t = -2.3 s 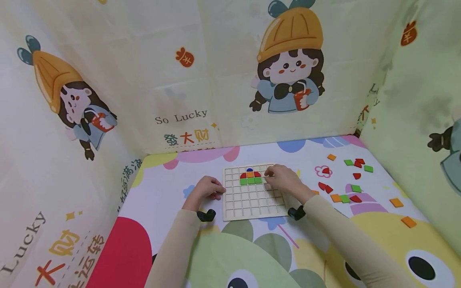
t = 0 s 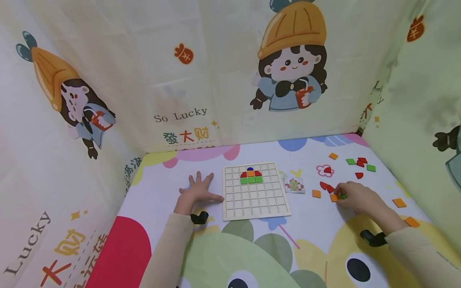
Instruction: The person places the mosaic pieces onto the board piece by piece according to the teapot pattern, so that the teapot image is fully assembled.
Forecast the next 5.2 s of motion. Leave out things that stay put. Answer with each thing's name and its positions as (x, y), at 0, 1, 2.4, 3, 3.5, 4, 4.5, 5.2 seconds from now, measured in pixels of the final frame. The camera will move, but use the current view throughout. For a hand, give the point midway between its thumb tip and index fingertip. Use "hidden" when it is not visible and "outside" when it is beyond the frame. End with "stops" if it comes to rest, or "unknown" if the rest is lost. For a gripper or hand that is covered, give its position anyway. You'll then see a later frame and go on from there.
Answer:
orange square tile: (334, 198) (330, 202) (295, 189) (264, 186) (251, 186) (246, 188) stops
right hand: (341, 203) (334, 208) (297, 192) (266, 188) (251, 189) (246, 190) (245, 191) (277, 194)

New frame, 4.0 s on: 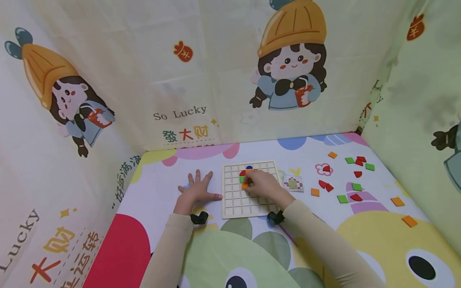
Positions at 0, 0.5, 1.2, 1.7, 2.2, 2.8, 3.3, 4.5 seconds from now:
green square tile: (343, 199) (343, 199) (343, 199) (343, 199) (343, 198) (342, 200) (339, 203) (304, 194)
right hand: (245, 189) (244, 189) (276, 192) (327, 204) (345, 205) (344, 205) (340, 209) (304, 200)

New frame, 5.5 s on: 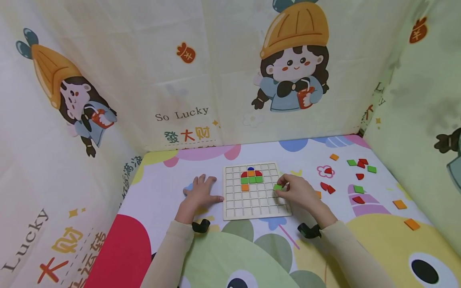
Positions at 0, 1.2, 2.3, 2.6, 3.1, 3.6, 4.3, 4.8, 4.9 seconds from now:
green square tile: (278, 187) (255, 184) stops
right hand: (277, 191) (254, 187) (253, 187) (252, 189) (253, 190) (257, 190) (289, 192) (314, 200) (315, 200)

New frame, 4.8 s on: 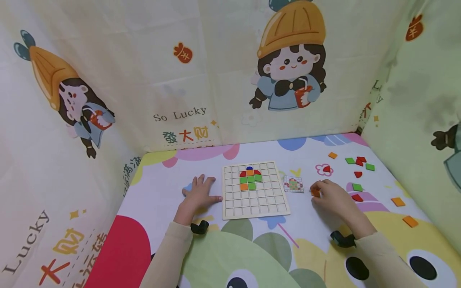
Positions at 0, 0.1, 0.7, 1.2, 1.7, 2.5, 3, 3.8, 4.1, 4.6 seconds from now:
orange square tile: (316, 193) (315, 193) (300, 185) (280, 168) (259, 183) stops
teapot pattern card: (293, 185) (293, 185) (291, 185) (276, 175) (270, 168) (272, 172) (274, 175) (291, 180) stops
right hand: (313, 198) (313, 199) (300, 187) (280, 171) (259, 184) (257, 180) (277, 176) (298, 168) (319, 180) (341, 192)

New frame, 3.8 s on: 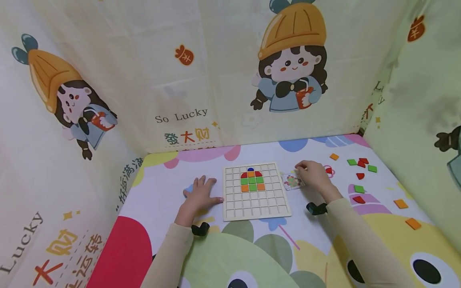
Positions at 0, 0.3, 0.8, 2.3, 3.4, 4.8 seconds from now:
green square tile: (359, 189) (359, 189) hidden hidden (260, 194) (262, 194)
right hand: (299, 170) (321, 181) (342, 194) unknown

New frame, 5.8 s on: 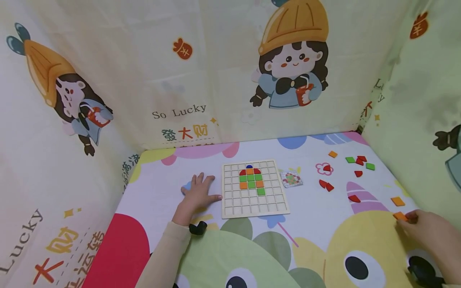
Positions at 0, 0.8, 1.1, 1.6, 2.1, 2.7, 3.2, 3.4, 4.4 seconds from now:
orange square tile: (401, 217) (351, 195) (329, 188) (300, 182) (271, 182) (255, 188) (253, 192) stops
right hand: (411, 225) (357, 201) (336, 195) (303, 187) (275, 185) (258, 191) (255, 194) (255, 194) (317, 171)

